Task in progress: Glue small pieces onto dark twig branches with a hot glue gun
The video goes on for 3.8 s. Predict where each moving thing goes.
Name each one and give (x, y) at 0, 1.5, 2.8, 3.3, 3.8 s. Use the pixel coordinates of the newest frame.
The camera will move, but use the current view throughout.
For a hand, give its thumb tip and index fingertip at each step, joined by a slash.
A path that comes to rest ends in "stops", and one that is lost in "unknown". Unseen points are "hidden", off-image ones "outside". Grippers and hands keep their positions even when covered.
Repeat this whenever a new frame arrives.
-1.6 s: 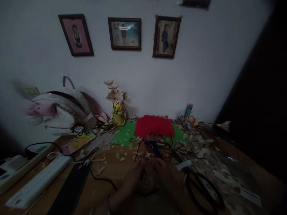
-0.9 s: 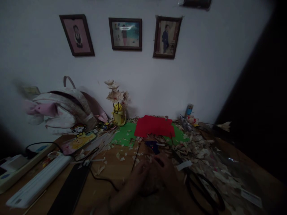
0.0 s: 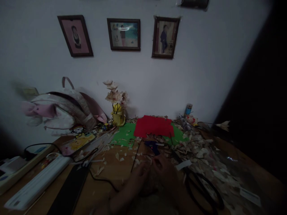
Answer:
left hand: (149, 168)/(151, 168) (147, 162)/(148, 167) (151, 165)/(150, 171) (151, 165)/(150, 171) (148, 163)/(150, 165)
right hand: (154, 161)/(153, 162) (153, 160)/(153, 161) (154, 161)/(154, 162) (153, 160)/(153, 162) (154, 159)/(153, 155)

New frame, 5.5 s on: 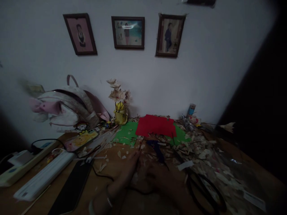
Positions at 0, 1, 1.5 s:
left hand: (141, 151)/(142, 159) (139, 149)/(139, 153) unknown
right hand: (150, 176)/(146, 175) (137, 178)/(136, 176) (147, 159)/(146, 163)

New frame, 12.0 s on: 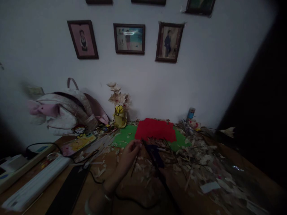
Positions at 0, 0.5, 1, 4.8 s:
large black scissors: hidden (157, 171) hidden (187, 164)

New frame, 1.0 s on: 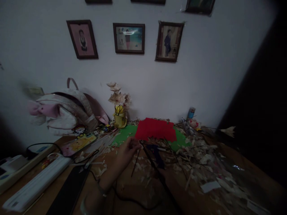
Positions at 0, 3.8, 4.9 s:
small pale petal piece: (140, 145) hidden (133, 146)

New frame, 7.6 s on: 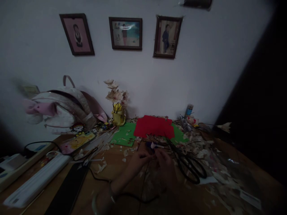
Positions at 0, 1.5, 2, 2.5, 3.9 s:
blue hot glue gun: (151, 147) (155, 149) (160, 150) (159, 151) (155, 155)
thin dark twig: (146, 170) (133, 168) stops
left hand: (152, 157)/(151, 161) (141, 146)/(142, 149) (141, 147)/(142, 149) (142, 148)/(143, 151) (141, 144)/(141, 147)
right hand: (156, 151)/(154, 152) (155, 153)/(156, 149) (157, 155)/(157, 156) (157, 156)/(157, 158) (154, 159)/(153, 152)

